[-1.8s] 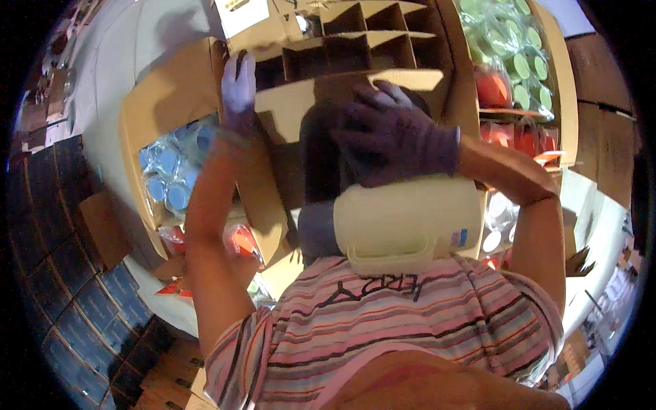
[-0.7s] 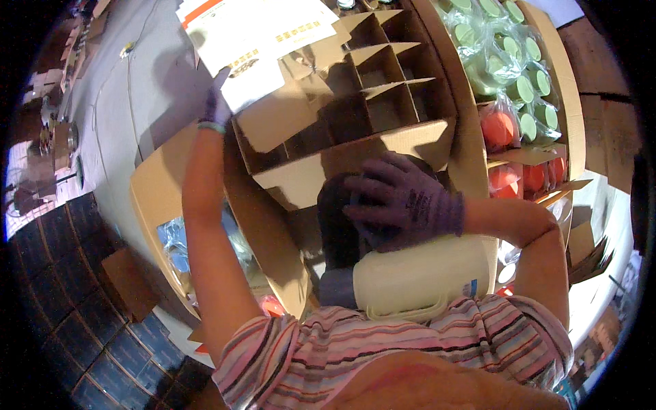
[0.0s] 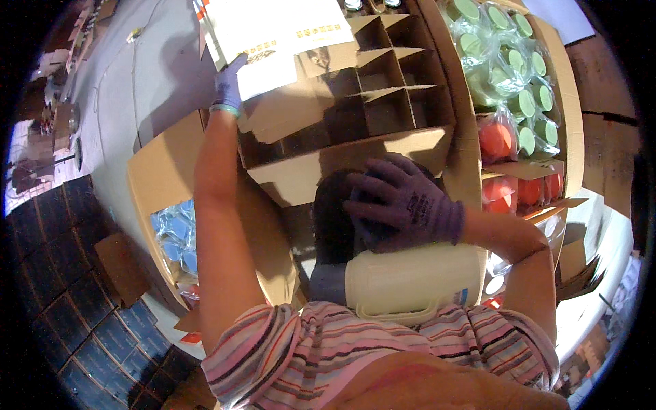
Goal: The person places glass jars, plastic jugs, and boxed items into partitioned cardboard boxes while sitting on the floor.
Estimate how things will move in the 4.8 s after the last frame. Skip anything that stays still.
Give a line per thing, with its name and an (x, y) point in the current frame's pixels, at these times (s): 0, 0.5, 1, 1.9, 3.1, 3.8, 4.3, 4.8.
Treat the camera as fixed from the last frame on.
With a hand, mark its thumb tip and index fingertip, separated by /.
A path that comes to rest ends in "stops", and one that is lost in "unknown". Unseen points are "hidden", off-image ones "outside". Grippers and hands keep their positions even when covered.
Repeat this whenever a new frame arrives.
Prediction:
cream thermos jug with blue cap: (402, 284) (402, 284) (402, 284) (402, 284) (402, 284) (402, 284) (376, 281) (372, 283)
round blue thermos base: (379, 210) (386, 208) (383, 203) (385, 185) (383, 195) (385, 228) (386, 251) (386, 251)
silver glass thermos liner: (294, 92) (294, 92) (294, 92) (294, 92) (259, 104) (413, 288) (477, 260) (428, 265)
stack of flat printed cartons: (279, 43) (270, 53) (284, 74) outside hidden hidden hidden hidden
left hand: (245, 56)/(247, 54) (232, 71)/(232, 72) (237, 104)/(243, 93) outside (191, 118)/(185, 113) (319, 315)/(312, 266) (316, 335)/(316, 303) (311, 326)/(294, 281)
right hand: (376, 235)/(356, 205) (383, 231)/(362, 201) (380, 232)/(358, 192) (384, 206)/(364, 172) (379, 194)/(363, 176) (475, 296)/(498, 233) (522, 277)/(523, 243) (434, 317)/(440, 275)

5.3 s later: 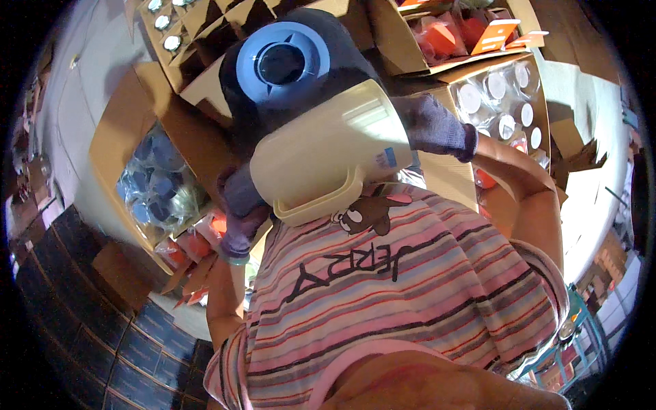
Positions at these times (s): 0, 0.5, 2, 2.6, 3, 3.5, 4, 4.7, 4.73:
cream thermos jug with blue cap: (323, 154) (265, 175) (257, 145) (256, 122) (272, 115) (272, 107) (270, 105) (264, 110) (258, 108)
round blue thermos base: (282, 64) (277, 64) (298, 107) (303, 69) (344, 63) (340, 53) (339, 46) (381, 54) (374, 47)
silver glass thermos liner: (328, 135) (281, 158) hidden hidden hidden hidden hidden hidden hidden
left hand: (258, 205)/(243, 180) (244, 218)/(221, 201) (235, 190)/(223, 175) (183, 187)/(192, 164) (207, 175)/(196, 158) (208, 174)/(198, 156) (203, 163)/(195, 145) (145, 177)/(149, 150) (143, 180)/(146, 151)
right hand: (386, 140)/(369, 104) (296, 92)/(251, 31) (345, 123)/(242, 78) (349, 124)/(252, 13) (316, 6)/outside outside (348, 57)/outside (358, 60)/(331, 15) (359, 53)/(330, 9)

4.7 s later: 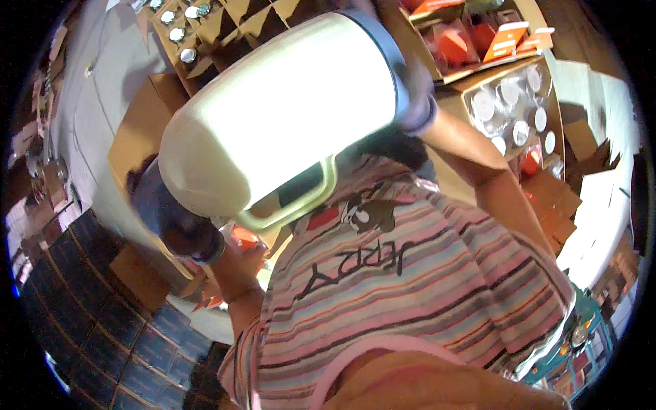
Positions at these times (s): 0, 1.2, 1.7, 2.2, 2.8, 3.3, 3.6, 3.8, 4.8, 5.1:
cream thermos jug with blue cap: (277, 125) (231, 163) (224, 196) (178, 145) (272, 136) (292, 138) (323, 141) (326, 129) stops
round blue thermos base: (385, 64) (283, 114) (277, 145) (178, 60) hidden hidden hidden hidden hidden hidden
clear plastic bag: hidden hidden hidden (310, 120) (343, 99) (301, 120) (313, 153) (311, 134) stops
left hand: (168, 195)/(169, 167) (219, 178)/(200, 161) (196, 184)/(206, 165) (153, 224)/(156, 195) (211, 209)/(191, 191) (306, 192)/(293, 158) (310, 181)/(304, 149) (190, 154)/(190, 141) (247, 103)/(226, 90) (250, 118)/(230, 108)
right hand: (371, 72)/(340, 29) (342, 116)/(316, 108) (298, 138)/(267, 116) (302, 88)/(307, 66) (347, 115)/(331, 104) (307, 144)/(292, 134) (251, 86)/(264, 96) outside outside outside

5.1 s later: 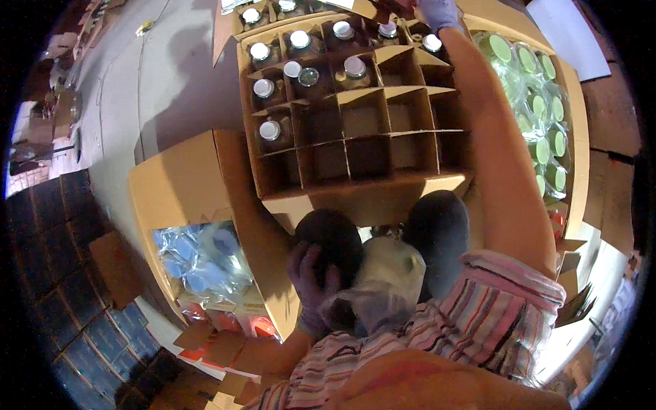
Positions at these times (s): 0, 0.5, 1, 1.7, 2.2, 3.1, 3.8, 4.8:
orange and white product carton: (374, 5) (332, 113) (412, 145) (401, 357) (358, 199) (360, 133) (409, 105) (432, 197)
left hand: (330, 268)/(314, 250) (307, 121)/(308, 110) (274, 162)/(271, 121) (274, 360)/(381, 364) (379, 206)/(292, 185) (376, 156)/(371, 116) (376, 128)/(355, 100) (307, 204)/(324, 146)
right hand: outside (420, 185)/(410, 169) unknown

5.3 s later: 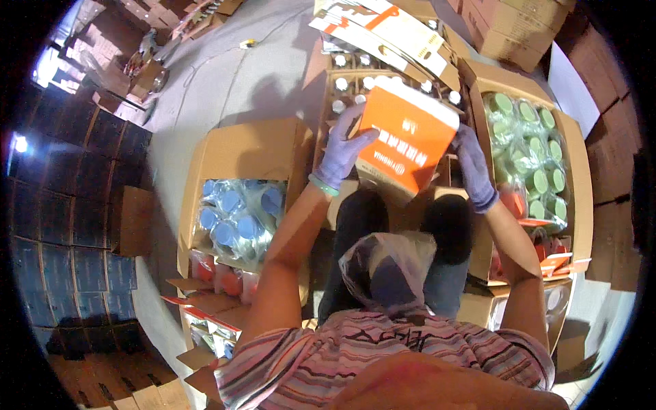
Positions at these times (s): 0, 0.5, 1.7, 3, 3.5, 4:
cream thermos jug with blue cap: (392, 272) (392, 272) (410, 218) (417, 136) (424, 145) (421, 138)
orange and white product carton: (405, 138) (404, 143) hidden (419, 172) (423, 148) (427, 125)
clear plastic bag: (385, 266) (385, 266) (409, 217) (419, 118) (428, 135) (424, 130)
left hand: (371, 135)/(365, 106) (357, 98)/(357, 81) (408, 175)/(427, 158) (430, 194)/(424, 180) (434, 182)/(429, 163) (421, 179)/(423, 164)
right hand: (461, 140)/(448, 132) (431, 116)/(429, 99) (454, 235)/(452, 215) (448, 129)/(468, 97) (420, 164)/(413, 146) (394, 303)/(369, 283)

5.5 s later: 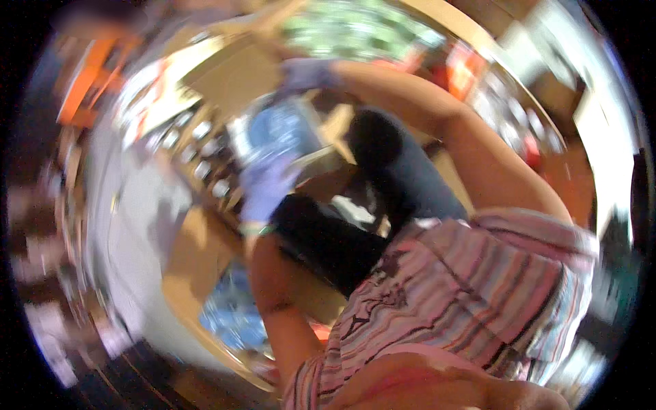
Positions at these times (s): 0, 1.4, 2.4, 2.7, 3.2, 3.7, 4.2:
cream thermos jug with blue cap: (279, 131) (573, 153) (583, 180) (583, 199) (574, 176) (573, 151) (524, 87)
orange and white product carton: (282, 133) (554, 153) (553, 173) (548, 187) (551, 170) (557, 153) (531, 100)
clear plastic bag: (275, 128) (571, 156) (585, 176) (585, 193) (576, 171) (575, 148) (523, 83)
bagged thermos jug with gray cap: hidden (522, 113) (508, 120) (511, 125) (527, 112) (529, 31) (293, 97)
left hand: (295, 169)/(288, 158) (500, 113)/(508, 112) (492, 111)/(487, 110) (495, 111)/(492, 112) (515, 81)/(514, 82) outside (207, 90)/(191, 81)
right hand: (277, 107)/(277, 99) (580, 172)/(585, 165) (587, 211)/(590, 203) (586, 227)/(589, 220) (585, 201)/(583, 199) (575, 175)/(576, 174) (543, 125)/(547, 126)

